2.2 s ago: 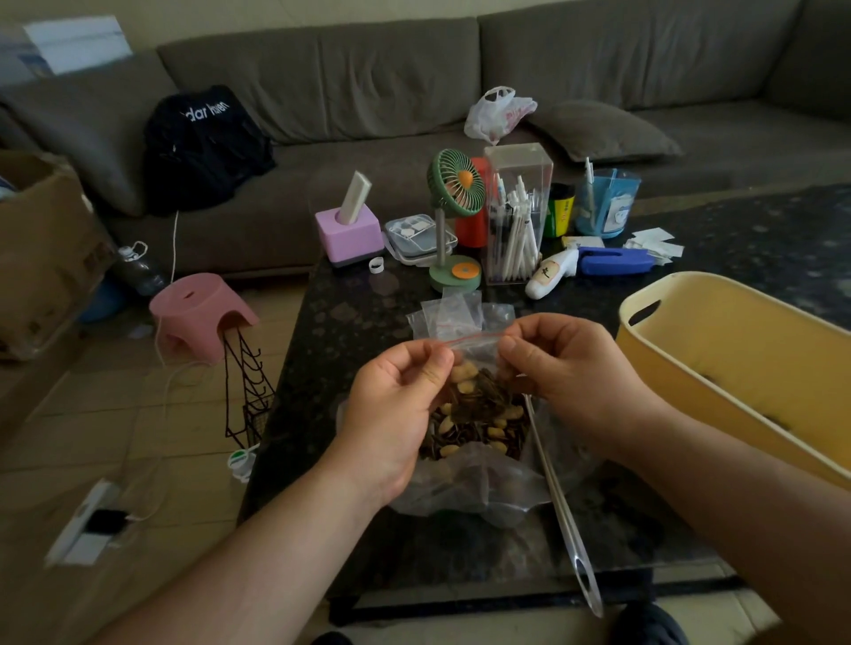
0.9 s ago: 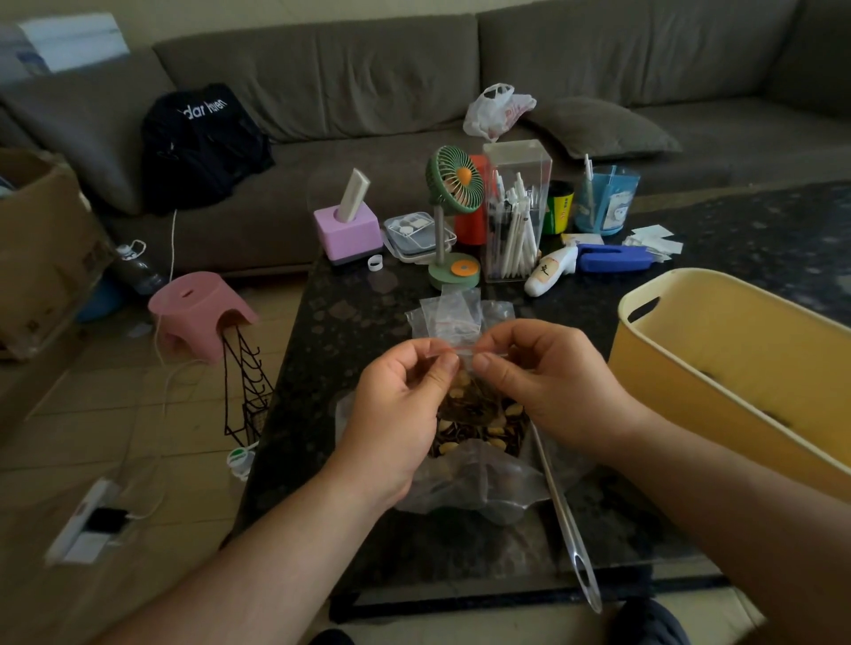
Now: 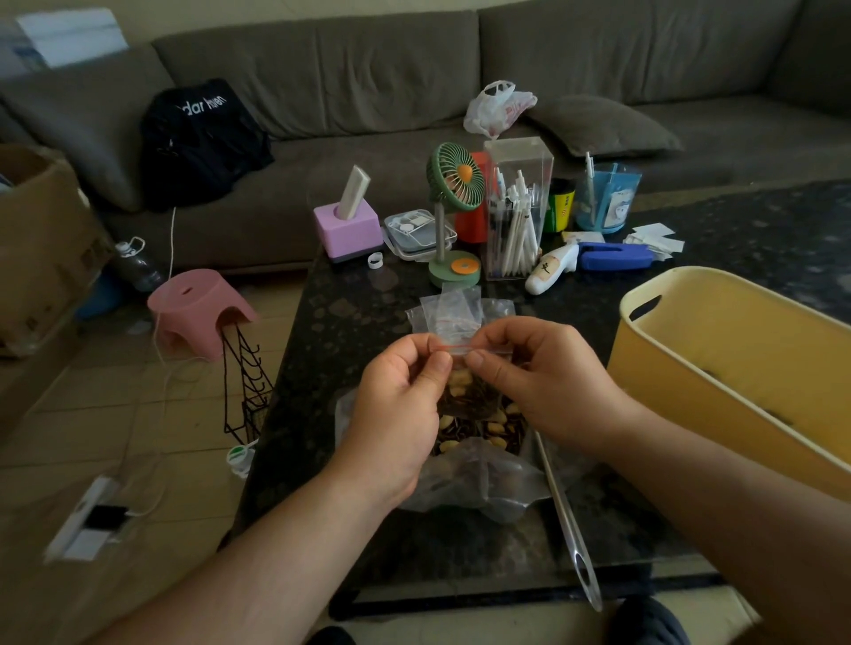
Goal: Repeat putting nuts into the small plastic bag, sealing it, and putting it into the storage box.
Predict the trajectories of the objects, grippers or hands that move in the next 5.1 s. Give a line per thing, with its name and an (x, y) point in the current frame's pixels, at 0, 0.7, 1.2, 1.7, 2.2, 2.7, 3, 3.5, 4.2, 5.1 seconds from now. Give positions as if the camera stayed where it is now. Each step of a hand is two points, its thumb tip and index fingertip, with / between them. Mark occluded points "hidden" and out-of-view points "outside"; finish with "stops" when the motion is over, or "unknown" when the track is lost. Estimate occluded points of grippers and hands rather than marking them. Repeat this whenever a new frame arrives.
small clear zip bag: (465, 382) (466, 385) (470, 397) (472, 387) (478, 363) (466, 352) (462, 365) (483, 385) (485, 375) (615, 301)
left hand: (441, 356)/(458, 350) (444, 356)/(463, 352) (453, 367)/(471, 366) (459, 352)/(467, 352) (462, 367)/(471, 356) (461, 349)/(449, 310) (458, 340)/(439, 309) (470, 352)/(474, 347) (484, 377)/(479, 350) (632, 333)/(595, 272)
right hand: (471, 358)/(467, 353) (471, 362)/(471, 357) (467, 371)/(470, 365) (477, 354)/(493, 363) (501, 354)/(506, 351) (481, 341)/(462, 351) (466, 375)/(454, 368) (480, 352)/(466, 356) (487, 335)/(471, 350) (625, 276)/(593, 294)

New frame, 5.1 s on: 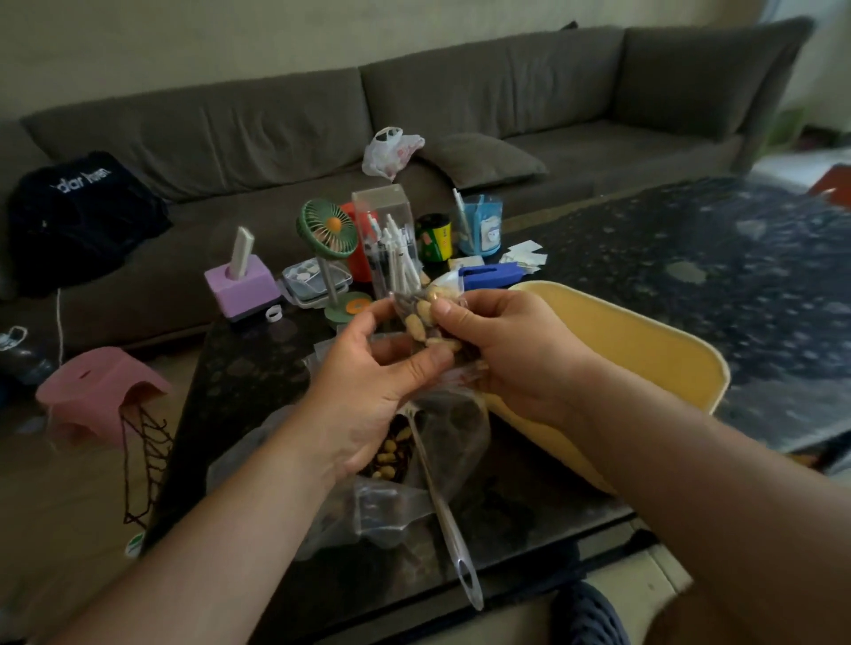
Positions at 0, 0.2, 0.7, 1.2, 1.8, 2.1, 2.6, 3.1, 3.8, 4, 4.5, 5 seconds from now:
small clear zip bag: (432, 328) (502, 290) (545, 362) (541, 370) (546, 378) (532, 362) hidden hidden hidden hidden hidden hidden
small clear zip bag: hidden hidden hidden hidden hidden hidden hidden (352, 350) (317, 364) (299, 379) (296, 404) (312, 428)
yellow storage box: (618, 372) (618, 372) (579, 389) (612, 406) (633, 416) (575, 382) (567, 348) stops
left hand: (439, 356)/(420, 305) (450, 301)/(468, 312) (540, 370)/(515, 364) (577, 402)/(545, 394) (589, 415)/(558, 406) (520, 358)/(502, 354) (410, 313)/(414, 312) (347, 370)/(346, 371) (327, 367)/(332, 366) (325, 396)/(332, 390) (309, 423)/(308, 396) (340, 446)/(325, 401)
right hand: (432, 307)/(418, 325) (497, 265)/(487, 278) (549, 329)/(553, 330) (558, 335)/(539, 314) (561, 365)/(534, 345) (542, 354)/(533, 346) (441, 338)/(424, 328) (373, 411)/(366, 417) (315, 358)/(323, 356) (300, 372)/(300, 394) (313, 404)/(311, 406) (329, 404)/(322, 418)

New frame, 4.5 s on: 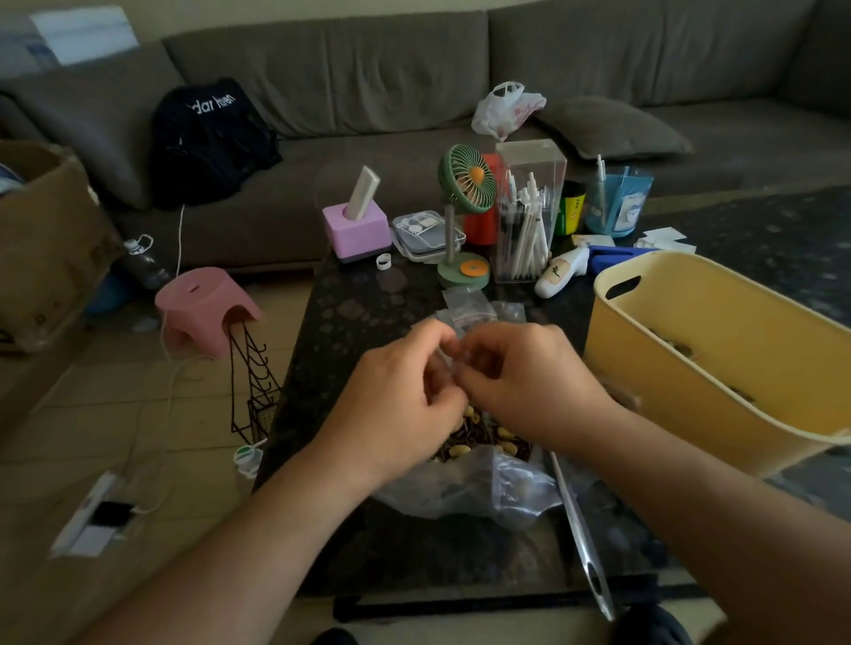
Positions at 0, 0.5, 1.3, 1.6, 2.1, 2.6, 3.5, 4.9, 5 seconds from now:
small clear zip bag: (445, 362) (456, 390) (424, 439) (417, 415) (392, 349) (409, 349) (447, 405) (463, 389) (455, 383)
long metal spoon: (569, 503) (569, 503) (564, 392) (525, 419) (506, 414) (531, 366) (548, 374) (571, 322) (582, 318)
large plastic bag of nuts: (473, 455) (473, 455) (464, 429) (453, 435) (439, 419) (448, 400) (482, 424) (479, 435) (479, 435)
left hand: (459, 384)/(463, 356) (482, 415)/(468, 364) (457, 487)/(421, 445) (395, 420)/(398, 402) (376, 363)/(390, 355) (392, 348)/(415, 341) (451, 399)/(469, 380) (489, 411)/(479, 380) (479, 413)/(476, 379)
right hand: (461, 365)/(459, 367) (481, 369)/(472, 382) (534, 380)/(512, 361) (505, 406)/(475, 384) (491, 414)/(456, 381) (519, 392)/(506, 382) (515, 369)/(494, 354) (528, 349)/(519, 362) (537, 351)/(528, 360)

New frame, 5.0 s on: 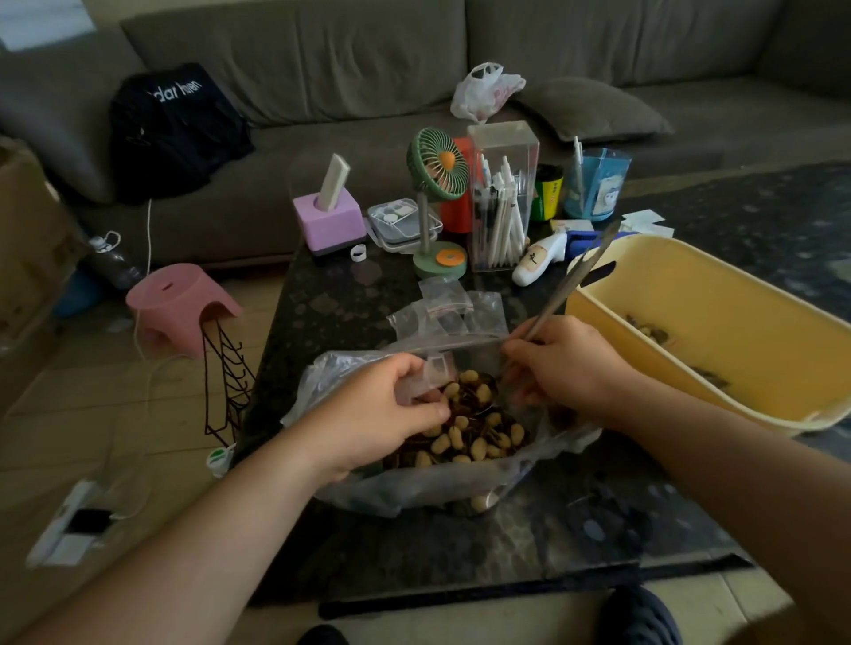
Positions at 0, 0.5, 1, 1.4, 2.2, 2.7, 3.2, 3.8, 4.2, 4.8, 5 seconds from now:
small clear zip bag: (425, 379) (403, 399) (396, 409) (399, 417) (413, 413) (435, 408) (437, 407) (440, 395) (442, 395) (434, 392) (420, 386)
long metal spoon: (552, 309) (561, 296) (563, 302) (560, 303) (561, 305) (565, 295) (556, 296) (528, 302) (518, 294) (508, 317) (540, 290)
left hand: (450, 410)/(447, 374) (435, 437)/(435, 373) (433, 432)/(426, 395) (440, 426)/(418, 420) (425, 423)/(428, 379) (481, 436)/(450, 363) (481, 431)/(453, 368) (477, 410)/(445, 353) (478, 406)/(449, 364) (466, 403)/(436, 362) (453, 397)/(426, 363)
right hand: (510, 343)/(501, 352) (522, 327)/(513, 340) (525, 335)/(519, 348) (523, 337)/(516, 347) (514, 342)/(504, 352) (521, 331)/(513, 340) (509, 330)/(501, 342) (497, 329)/(494, 339) (491, 319)/(493, 328) (488, 324)/(481, 335) (507, 311)/(499, 319)

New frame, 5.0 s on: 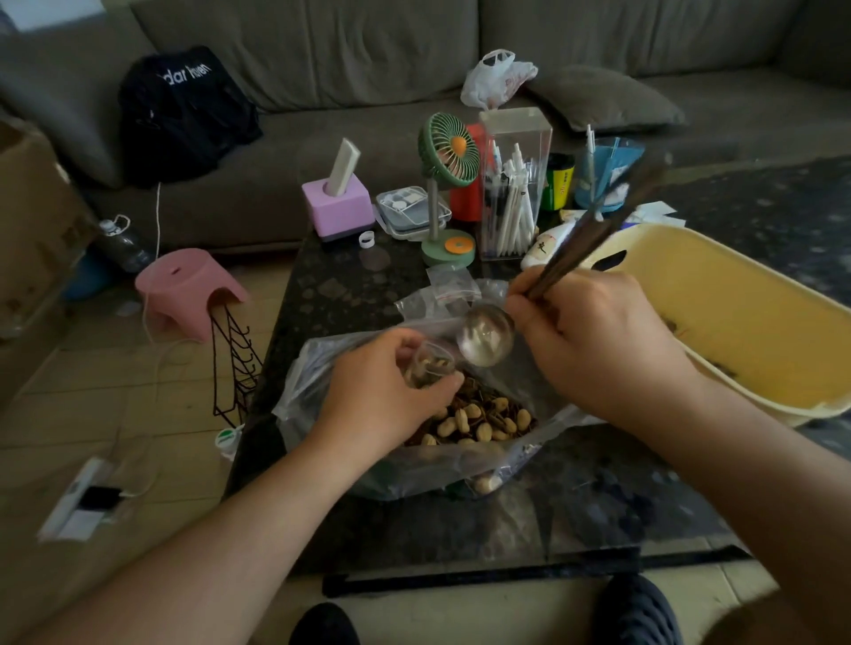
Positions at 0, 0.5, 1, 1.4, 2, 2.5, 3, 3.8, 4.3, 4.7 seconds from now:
small clear zip bag: (428, 368) (413, 371) (407, 373) (411, 376) (409, 372) (408, 372) (429, 380) (419, 380) (413, 375) (402, 369)
long metal spoon: (552, 273) (512, 329) (494, 333) (502, 352) (504, 342) (523, 340) (571, 259) (497, 321) (502, 336) (528, 358)
left hand: (460, 380)/(434, 346) (441, 381)/(422, 348) (433, 373)/(417, 349) (437, 380)/(416, 347) (432, 374)/(417, 349) (430, 374)/(416, 346) (458, 398)/(436, 348) (450, 389)/(418, 343) (448, 386)/(412, 340) (432, 379)/(410, 335)
right hand: (518, 293)/(509, 302) (494, 355)/(515, 380) (465, 363)/(471, 374) (481, 361)/(481, 379) (476, 357)/(480, 379) (491, 353)/(483, 366) (523, 285)/(516, 304) (471, 321)/(469, 328) (473, 328)/(468, 324) (473, 333)/(458, 319)

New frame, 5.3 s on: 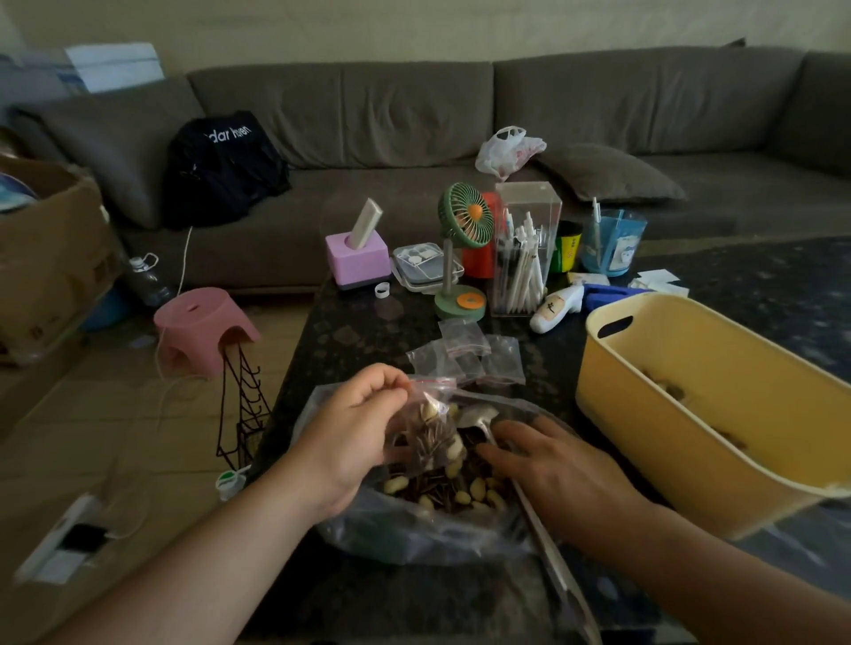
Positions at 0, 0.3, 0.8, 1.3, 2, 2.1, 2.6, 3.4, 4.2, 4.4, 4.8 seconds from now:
small clear zip bag: (425, 426) (454, 430) (461, 429) (483, 421) (475, 439) (474, 435) (469, 426) (463, 431) (466, 426) (467, 429) (478, 431)
long metal spoon: (528, 512) (539, 534) stops
left hand: (399, 391)/(421, 397) (419, 394)/(436, 387) (460, 410)/(444, 372) (487, 436)/(482, 408) (460, 399)/(472, 403) (453, 395)/(461, 399) (436, 392)/(450, 389) (429, 397)/(452, 398) (448, 394)/(462, 396) (447, 394)/(464, 396) (459, 400)/(466, 397)
right hand: (507, 488)/(467, 435) (489, 415)/(477, 395) (466, 453)/(461, 431) (485, 410)/(477, 406) (497, 399)/(488, 406) (497, 398)/(489, 405) (504, 397)/(495, 400) (496, 396)/(492, 407) (495, 392)/(488, 398) (489, 396)/(481, 398) (494, 395)/(485, 405)

